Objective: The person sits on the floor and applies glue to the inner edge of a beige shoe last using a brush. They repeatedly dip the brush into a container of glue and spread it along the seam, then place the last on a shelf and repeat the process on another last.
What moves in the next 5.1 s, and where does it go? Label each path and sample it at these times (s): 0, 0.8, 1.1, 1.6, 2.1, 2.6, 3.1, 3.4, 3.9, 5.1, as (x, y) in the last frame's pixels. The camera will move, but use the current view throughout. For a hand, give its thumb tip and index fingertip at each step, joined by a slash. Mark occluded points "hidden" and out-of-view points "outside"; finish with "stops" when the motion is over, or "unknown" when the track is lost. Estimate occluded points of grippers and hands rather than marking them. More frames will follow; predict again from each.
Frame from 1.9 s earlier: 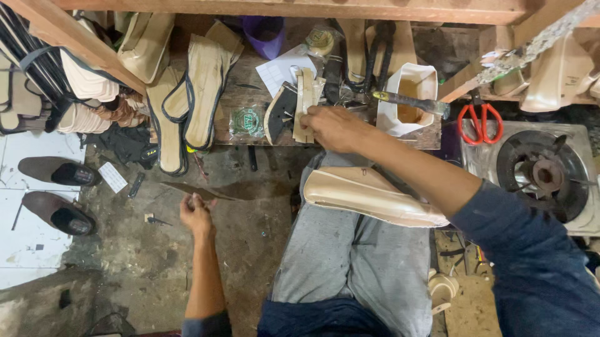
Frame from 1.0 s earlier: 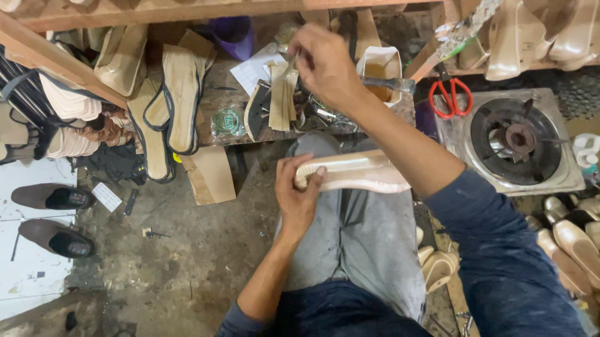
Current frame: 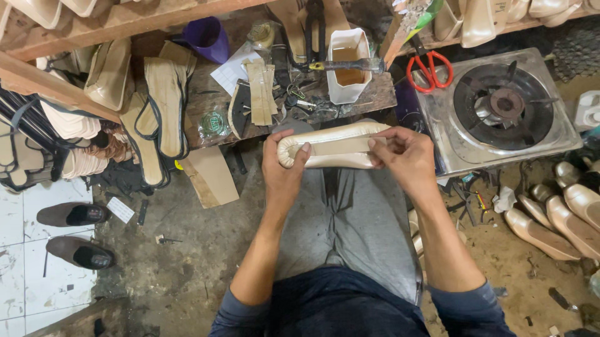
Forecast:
beige shoe on a last: (336, 148) (340, 149) (341, 150) (339, 150) (302, 147) (315, 132) (304, 179) (304, 181) (307, 180) (324, 177)
glue brush with yellow-tipped handle: (347, 66) (347, 66) (347, 66) (347, 66) (345, 65) (402, 28) (353, 54) (344, 58) (347, 58) (403, 171)
narrow tan cardboard strip: (341, 146) (343, 145) (337, 149) (324, 153) (311, 157) (321, 135) (306, 181) (306, 182) (312, 181) (333, 198)
left hand: (306, 147)/(291, 133) (304, 146)/(289, 131) (296, 145)/(291, 134) (268, 152)/(267, 135) (267, 148)/(305, 123) (279, 125)/(313, 107) (265, 166)/(303, 148) (264, 168)/(302, 149) (267, 167)/(303, 149) (279, 170)/(334, 160)
right hand: (369, 141)/(372, 134) (389, 71)/(395, 47) (373, 88)/(380, 69) (339, 180)/(324, 121) (353, 74)/(351, 51) (383, 27)/(381, 34) (351, 71)/(353, 54) (347, 75)/(353, 64) (347, 74)/(355, 67) (352, 165)/(357, 146)

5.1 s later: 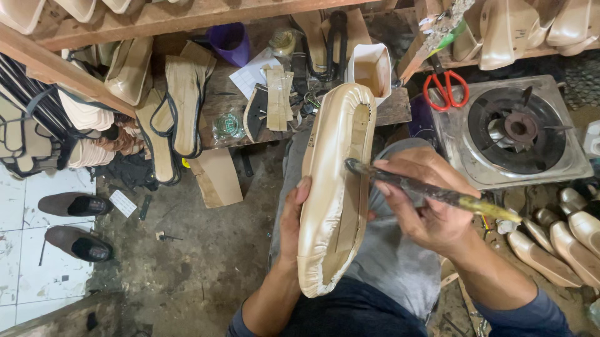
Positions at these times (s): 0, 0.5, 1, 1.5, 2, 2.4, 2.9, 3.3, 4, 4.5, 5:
beige shoe on a last: (337, 187) (342, 190) (335, 183) (333, 181) (328, 178) (325, 177) (313, 166) (310, 165) (332, 152) (332, 156) (336, 160)
glue brush with yellow-tipped handle: (431, 191) (439, 195) (417, 225) (408, 222) (386, 279) (380, 255) (386, 65) (385, 51) (417, 164) (410, 170) (407, 204)
narrow tan cardboard strip: (352, 211) (356, 215) (351, 209) (349, 202) (344, 183) (340, 179) (326, 164) (320, 159) hidden hidden hidden
left hand: (301, 179)/(354, 172) (304, 182)/(354, 175) (297, 177)/(331, 174) (296, 181)/(328, 173) (296, 175)/(335, 164) (294, 171)/(339, 164) (283, 172)/(297, 150) (277, 172)/(289, 141) (307, 174)/(305, 128) (307, 171)/(308, 129) (310, 166)/(316, 128)
right hand: (377, 180)/(385, 162) (387, 172)/(391, 158) (379, 199)/(376, 186) (373, 194)/(370, 180) (359, 247)/(347, 221) (354, 246)/(346, 211) (378, 84)/(385, 76) (381, 74)/(396, 73) (371, 171)/(370, 159) (367, 179)/(363, 167) (373, 183)/(360, 174)

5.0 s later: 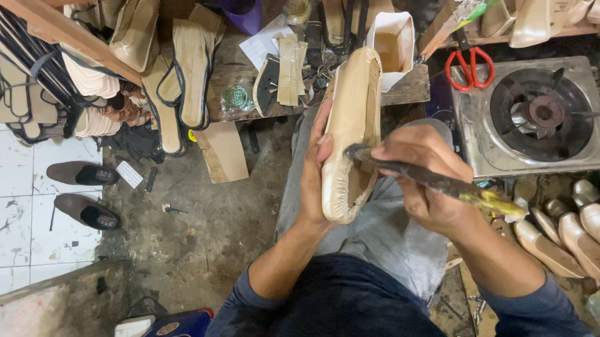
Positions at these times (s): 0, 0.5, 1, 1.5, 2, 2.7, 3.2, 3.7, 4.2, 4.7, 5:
beige shoe on a last: (352, 135) (357, 139) (359, 139) (360, 140) stops
glue brush with yellow-tipped handle: (434, 181) (427, 221) (419, 231) (412, 231) (405, 240) (400, 247) (394, 244) (397, 249) (391, 254) (403, 141) (387, 128)
left hand: (325, 140)/(332, 101) (327, 134)/(344, 103) (331, 131)/(350, 102) (333, 130)/(350, 105) (332, 128)/(352, 107) (331, 128)/(351, 111) (330, 129)/(353, 116) (330, 127)/(356, 116) (330, 127)/(358, 118) (336, 128)/(357, 111) (337, 131)/(352, 107)
right hand: (392, 160)/(380, 149) (384, 191)/(371, 177) (376, 203)/(363, 174) (382, 210)/(368, 180) (379, 212)/(363, 189) (377, 218)/(360, 195) (373, 212)/(358, 194) (376, 219)/(359, 198) (371, 218)/(360, 204) (381, 188)/(375, 170) (371, 176)/(367, 160)

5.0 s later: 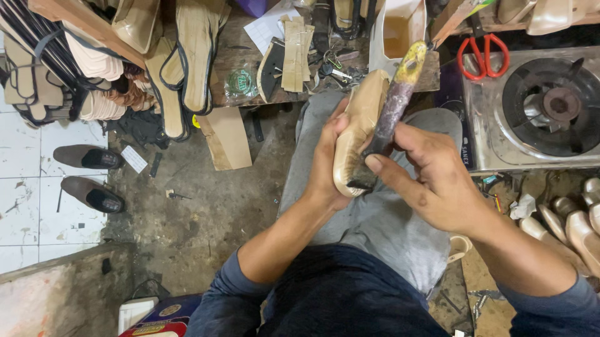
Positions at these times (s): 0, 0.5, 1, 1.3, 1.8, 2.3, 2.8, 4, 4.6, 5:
beige shoe on a last: (361, 132) (358, 134) (323, 173) (306, 162) (302, 130) (358, 160) (361, 171) (371, 186) (372, 189) (368, 192)
glue brush with yellow-tipped handle: (392, 114) (412, 180) outside (403, 29) (438, 21) (462, 178) (477, 177) (449, 194) (437, 208) (428, 220)
narrow tan cardboard strip: hidden hidden (347, 170) (326, 160) (323, 135) hidden hidden (384, 201) (384, 206) (379, 211)
left hand: (340, 117)/(357, 94) (332, 117)/(352, 99) (277, 163)/(315, 137) (301, 204)/(282, 139) (285, 156)/(269, 105) (332, 186)/(326, 117) (335, 191)/(332, 124) (338, 166)/(357, 115) (343, 154)/(360, 115) (328, 155)/(359, 121)
right hand: (373, 163)/(369, 147) (379, 178)/(364, 161) (442, 26)/(447, 14) (396, 48)/(408, 39) (423, 44)/(440, 43) (390, 154)/(405, 133) (399, 153)/(412, 134) (408, 163)/(412, 130) (403, 182)/(397, 142) (403, 194)/(390, 156)

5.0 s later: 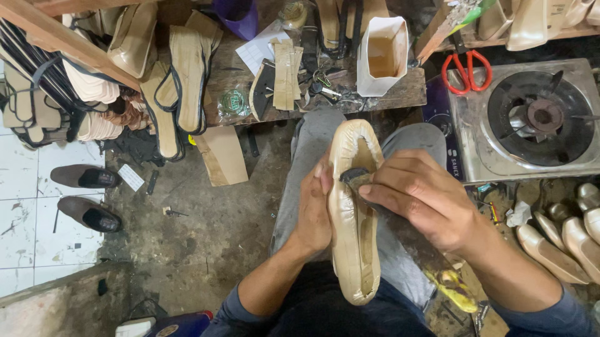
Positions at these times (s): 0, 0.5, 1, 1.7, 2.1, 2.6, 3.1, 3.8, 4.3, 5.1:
beige shoe on a last: (355, 211) (356, 213) (353, 215) (352, 215) (351, 216) (350, 218) (349, 214) (349, 218) (342, 200) (332, 165)
glue brush with yellow-tipped handle: (411, 240) (406, 222) (403, 247) (399, 234) (393, 257) (394, 250) (416, 146) (438, 120) (457, 20) (428, 36)
narrow tan cardboard strip: (367, 229) (367, 229) (362, 231) (362, 229) (360, 232) (360, 234) (356, 227) (358, 226) (344, 184) (341, 152)
left hand: (314, 176)/(345, 141) (317, 171)/(351, 151) (319, 157)/(352, 162) (323, 153)/(353, 159) (325, 147)/(358, 155) (328, 144)/(364, 152) (332, 153)/(354, 170) (333, 157)/(361, 149) (292, 142)/(350, 139) (303, 156)/(324, 132)
right hand: (386, 213)/(371, 178) (386, 203)/(374, 165) (379, 211)/(365, 189) (380, 208)/(364, 182) (377, 221)/(361, 198) (377, 221)/(364, 203) (385, 190)/(379, 175) (395, 150)/(396, 139) (415, 54)/(418, 47) (412, 74)/(433, 76)

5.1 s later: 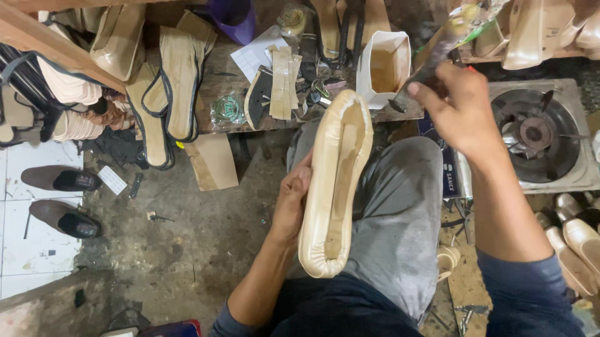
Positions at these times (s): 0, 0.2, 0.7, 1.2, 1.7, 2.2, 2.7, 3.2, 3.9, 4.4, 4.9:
beige shoe on a last: (335, 183) (345, 191) (352, 214) (355, 216) (355, 211) (354, 202) (349, 191) (351, 190) (320, 215) (308, 180) (329, 178)
glue brush with yellow-tipped handle: (434, 56) (476, 142) (489, 163) (481, 171) (447, 229) (434, 300) (406, 320) (405, 320) (432, 138) (383, 63) (443, 65)
narrow tan cardboard strip: (344, 171) (357, 185) (369, 212) (372, 215) (371, 202) (369, 190) (363, 175) (367, 171) (333, 209) (316, 174) (340, 168)
left hand: (306, 176)/(325, 148) (321, 186)/(333, 152) (333, 217)/(337, 170) (333, 216)/(342, 169) (331, 204)/(340, 166) (327, 197)/(337, 161) (325, 184)/(333, 151) (324, 182)/(335, 149) (285, 200)/(315, 179) (278, 202)/(266, 172) (313, 206)/(297, 177)
right hand: (417, 92)/(437, 96) (414, 150)/(420, 136) (413, 174)/(415, 159) (407, 180)/(411, 166) (399, 207)/(394, 193) (374, 268)/(374, 248) (385, 286)/(372, 258) (387, 293)/(368, 264) (389, 163)/(386, 155) (381, 80)/(389, 66) (417, 94)/(419, 90)

